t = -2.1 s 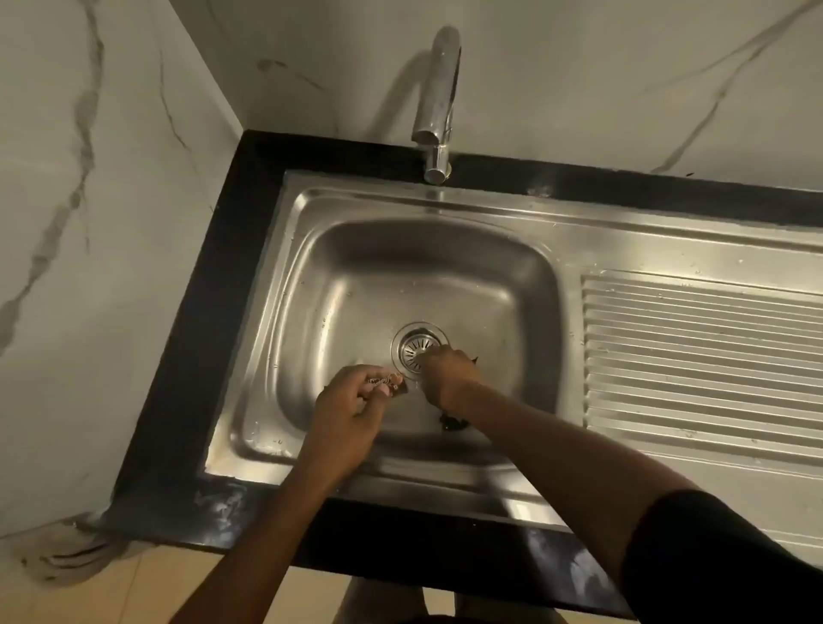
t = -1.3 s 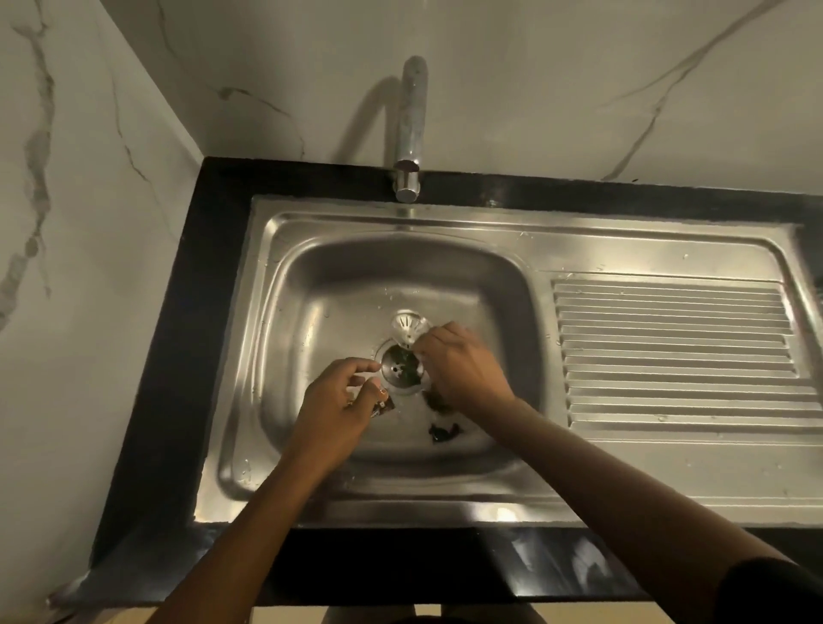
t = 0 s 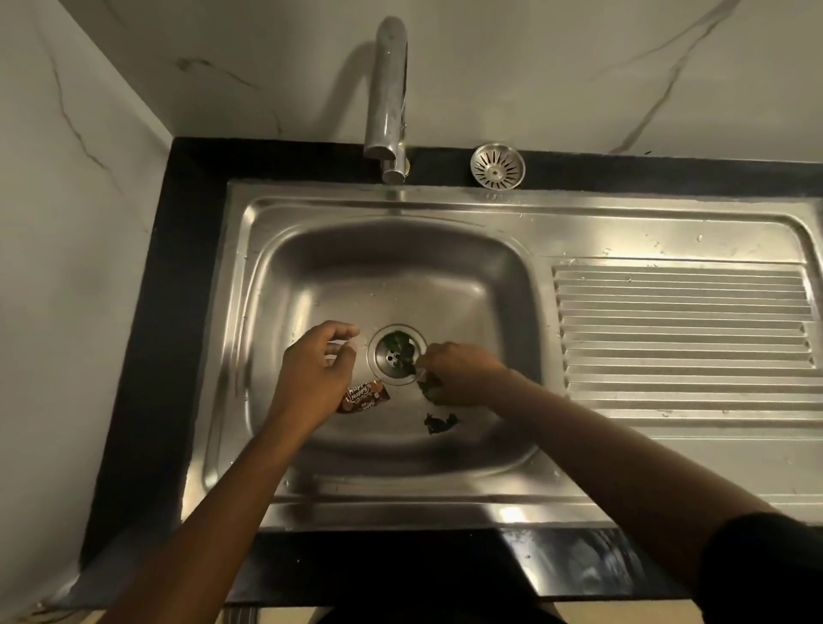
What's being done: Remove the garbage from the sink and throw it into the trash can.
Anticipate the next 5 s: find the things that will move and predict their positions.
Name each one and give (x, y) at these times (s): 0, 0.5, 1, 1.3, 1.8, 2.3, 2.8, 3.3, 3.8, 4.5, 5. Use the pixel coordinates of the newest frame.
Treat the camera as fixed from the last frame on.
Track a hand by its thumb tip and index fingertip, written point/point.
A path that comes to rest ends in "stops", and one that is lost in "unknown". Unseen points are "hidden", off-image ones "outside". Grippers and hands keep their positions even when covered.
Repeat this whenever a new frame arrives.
brown snack wrapper: (364, 396) (364, 396) (369, 395) (365, 386) (302, 426) outside outside (225, 605) hidden hidden hidden
broad green leaves: (428, 386) (428, 390) (426, 379) (429, 373) (406, 387) (283, 586) (265, 602) (267, 555) hidden hidden hidden
left hand: (347, 343)/(357, 331) (333, 373)/(342, 352) (350, 388)/(351, 380) (349, 386)/(355, 381) (305, 424)/(283, 406) outside outside (237, 604)/(224, 602) outside outside/(248, 612) (350, 458)/(343, 442)
right hand: (431, 384)/(421, 368) (430, 390)/(426, 377) (421, 380)/(423, 373) (433, 376)/(434, 371) (403, 402)/(406, 384) (276, 619)/(265, 605) outside/(257, 603) (263, 570)/(263, 551) (235, 623)/(224, 612) (318, 614)/(306, 610) (433, 420)/(425, 404)

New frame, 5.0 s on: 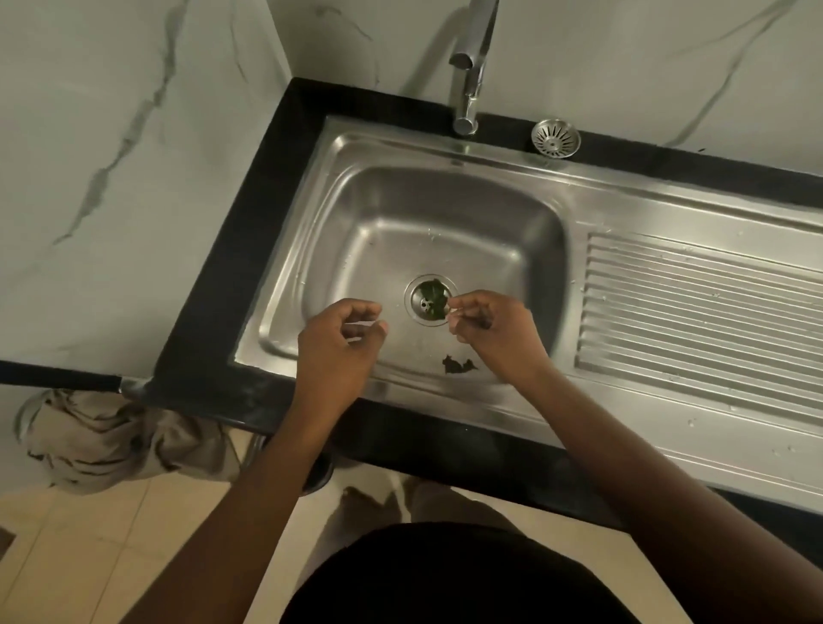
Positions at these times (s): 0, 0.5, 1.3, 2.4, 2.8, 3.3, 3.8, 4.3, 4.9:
dark green leaf bunch: (433, 299) (433, 299) (430, 294) (387, 347) (388, 342) (443, 317) (442, 300) (366, 320) (216, 461)
tiny stem piece: (339, 320) (339, 320) (339, 320) (339, 320) hidden hidden hidden (308, 342) hidden
left hand: (381, 322)/(378, 309) (347, 295)/(354, 283) (342, 317)/(352, 310) (350, 313)/(355, 310) (353, 340)/(357, 326) (355, 341)/(363, 333) (372, 313)/(368, 318) (311, 351)/(305, 341) (158, 528)/(159, 519)
right hand: (454, 322)/(450, 307) (455, 359)/(455, 347) (439, 306)/(428, 285) (389, 339)/(385, 332) (385, 341)/(393, 337) (433, 312)/(436, 315) (428, 293)/(435, 298) (344, 320)/(353, 321) (175, 487)/(186, 482)

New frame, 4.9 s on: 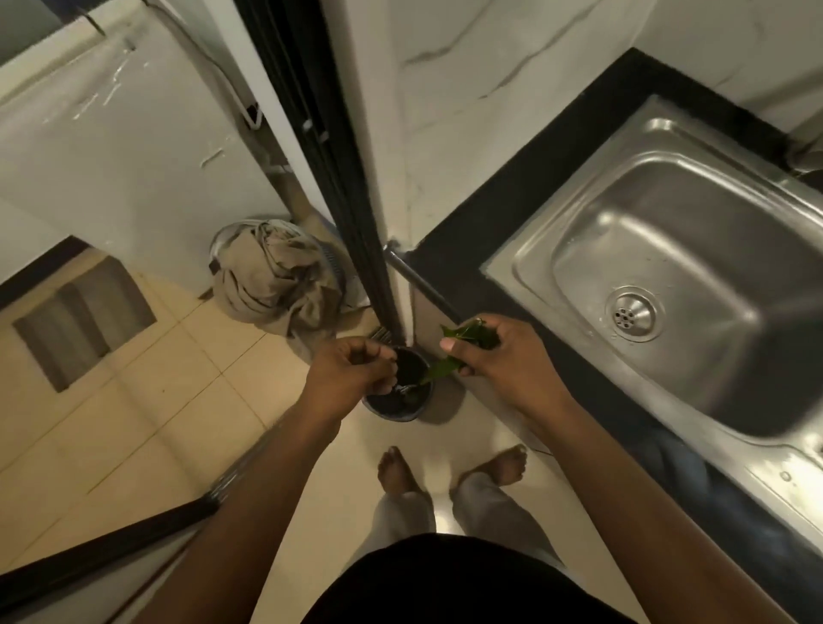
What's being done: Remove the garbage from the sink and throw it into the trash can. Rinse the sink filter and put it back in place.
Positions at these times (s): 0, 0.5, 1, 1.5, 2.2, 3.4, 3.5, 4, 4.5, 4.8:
dark green leaf bunch: (464, 342) (394, 369) (385, 365) hidden hidden hidden hidden hidden hidden hidden
chrome faucet handle: (818, 159) (818, 159) (818, 159) (818, 159) (818, 159) (818, 159) (818, 159) (818, 159) outside outside
left hand: (387, 368)/(389, 362) (339, 401)/(339, 397) (354, 390)/(355, 384) (358, 392)/(366, 372) (382, 364)/(378, 360) (762, 303)/(772, 307) (775, 294)/(791, 294) (822, 206)/(817, 198) outside outside/(811, 167)
right hand: (446, 342)/(452, 343) (383, 368)/(389, 364) (385, 372)/(386, 363) (389, 372)/(385, 363) (415, 381)/(408, 370) (809, 340)/(821, 325) (820, 340)/outside outside outside outside

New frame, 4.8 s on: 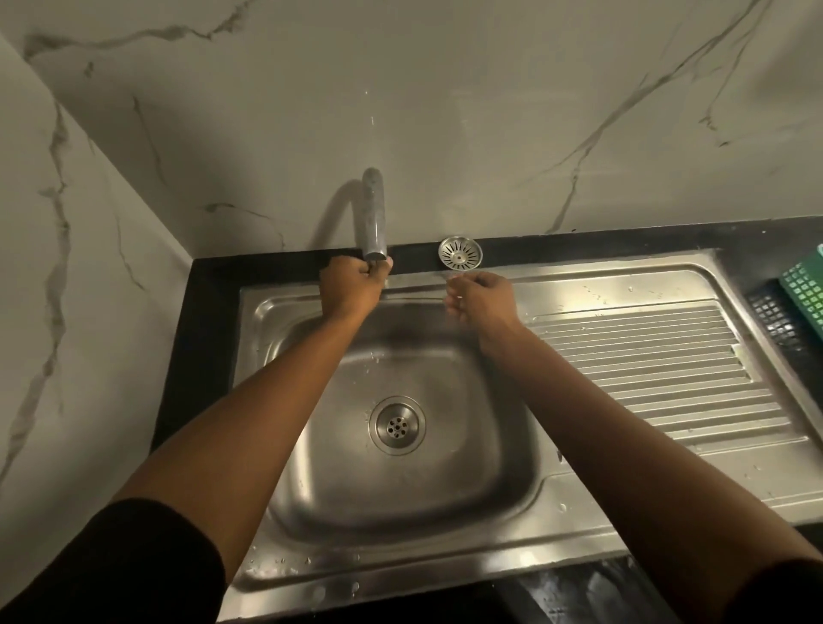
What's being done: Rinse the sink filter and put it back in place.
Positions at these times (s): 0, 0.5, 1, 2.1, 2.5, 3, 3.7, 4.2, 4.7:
round metal sink strainer: (460, 253) (459, 253) (447, 265) (357, 334) (390, 331) (369, 337) (384, 316) (387, 317) (371, 331)
left hand: (386, 256)/(371, 293) (374, 272)/(373, 286) (354, 324)/(361, 319) (339, 360)/(342, 363) (370, 351)/(377, 360) (350, 356)/(345, 354) (362, 327)/(371, 343) (362, 332)/(374, 337) (345, 335)/(357, 341)
right hand: (450, 283)/(450, 285) (460, 267)/(464, 275) (456, 278)/(463, 282) (380, 330)/(374, 335) (412, 320)/(402, 317) (391, 334)/(393, 329) (410, 316)/(403, 305) (412, 320)/(410, 309) (399, 325)/(388, 309)

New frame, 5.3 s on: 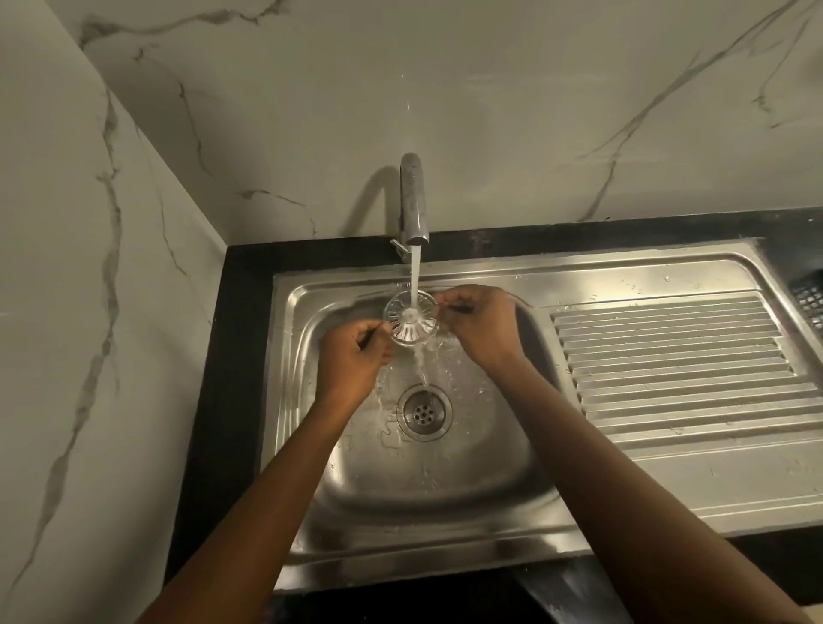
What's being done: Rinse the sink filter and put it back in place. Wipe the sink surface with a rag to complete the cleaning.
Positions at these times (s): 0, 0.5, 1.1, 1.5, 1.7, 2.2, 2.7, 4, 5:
round metal sink strainer: (411, 316) (441, 319) (458, 353) (450, 348) (445, 356) (430, 401) (422, 412) hidden (434, 413)
left hand: (385, 326)/(394, 329) (376, 288)/(383, 281) (396, 286)/(402, 245) (421, 296)/(419, 269) (413, 345)/(420, 341) (389, 404)/(396, 402) (389, 417)/(395, 417) (493, 414)/(499, 404) outside
right hand: (439, 311)/(434, 301) (466, 315)/(459, 308) (484, 353)/(481, 350) (477, 348)/(474, 345) (472, 355)/(472, 353) (451, 397)/(449, 393) (442, 409)/(442, 408) (528, 433)/(523, 421) outside

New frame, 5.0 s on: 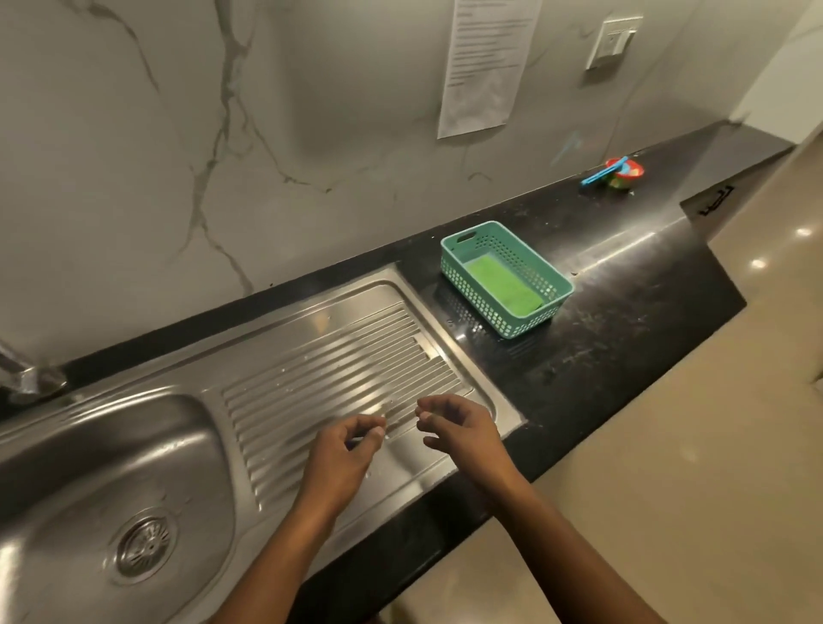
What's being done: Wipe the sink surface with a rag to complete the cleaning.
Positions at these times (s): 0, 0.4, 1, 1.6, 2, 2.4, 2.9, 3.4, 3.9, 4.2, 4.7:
green rag: (503, 283) (503, 283) (494, 282) (471, 229) (390, 281) (444, 326) (448, 408) (310, 515) (482, 409) (349, 508) (483, 399)
left hand: (378, 429)/(385, 421) (421, 391)/(429, 381) (418, 393)/(425, 385) (412, 386)/(415, 377) (384, 397)/(388, 387) (377, 405)/(381, 395) (361, 402)/(368, 393) (301, 434)/(307, 426) (318, 477)/(326, 465) (315, 469)/(324, 459) (289, 461)/(299, 451)
right hand: (427, 417)/(420, 405) (490, 307)/(484, 300) (504, 298)/(516, 288) (488, 241)/(476, 240) (410, 282)/(395, 263) (444, 353)/(432, 328) (439, 440)/(430, 402) (318, 566)/(295, 529) (486, 447)/(473, 417) (356, 563)/(339, 519) (494, 427)/(481, 401)

